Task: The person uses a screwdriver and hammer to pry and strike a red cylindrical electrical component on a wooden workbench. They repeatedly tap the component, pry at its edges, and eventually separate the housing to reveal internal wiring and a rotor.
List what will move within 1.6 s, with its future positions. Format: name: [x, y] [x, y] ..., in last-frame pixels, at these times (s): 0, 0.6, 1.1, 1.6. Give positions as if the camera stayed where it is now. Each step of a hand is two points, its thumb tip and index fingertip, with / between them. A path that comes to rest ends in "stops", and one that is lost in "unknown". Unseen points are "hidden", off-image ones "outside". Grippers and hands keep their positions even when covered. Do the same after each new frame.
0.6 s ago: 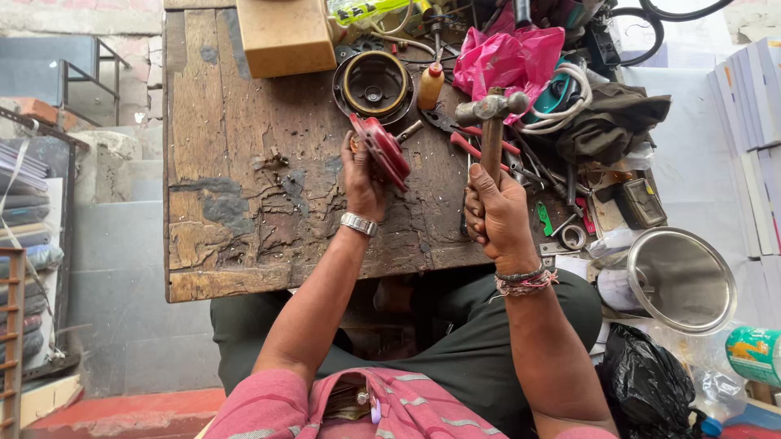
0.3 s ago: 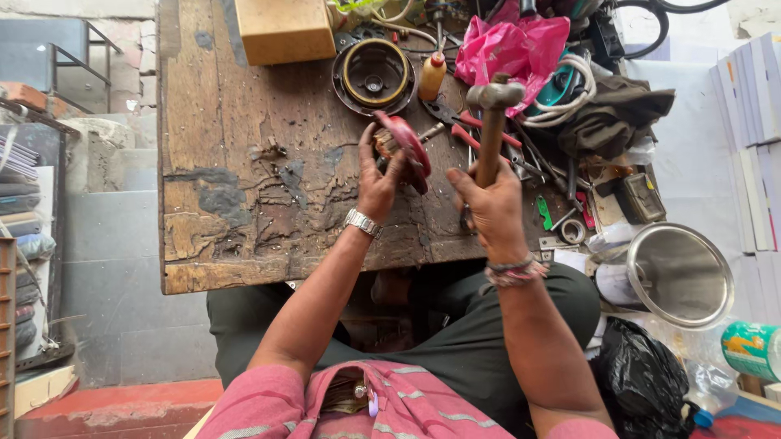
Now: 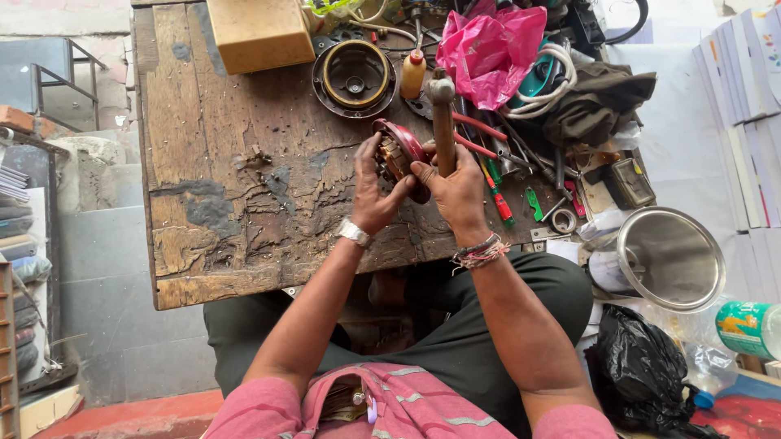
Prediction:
red round motor housing with shaft: [402, 159] [398, 161] [389, 166] [383, 165]
ball-peen hammer with wooden handle: [443, 124] [437, 128] [469, 138] [576, 167]
left hand: [418, 181]/[377, 129] [345, 141]/[355, 159] [389, 124]/[360, 96] [382, 139]/[357, 105]
right hand: [414, 166]/[429, 149] [407, 169]/[425, 156] [461, 166]/[457, 168] [562, 195]/[585, 170]

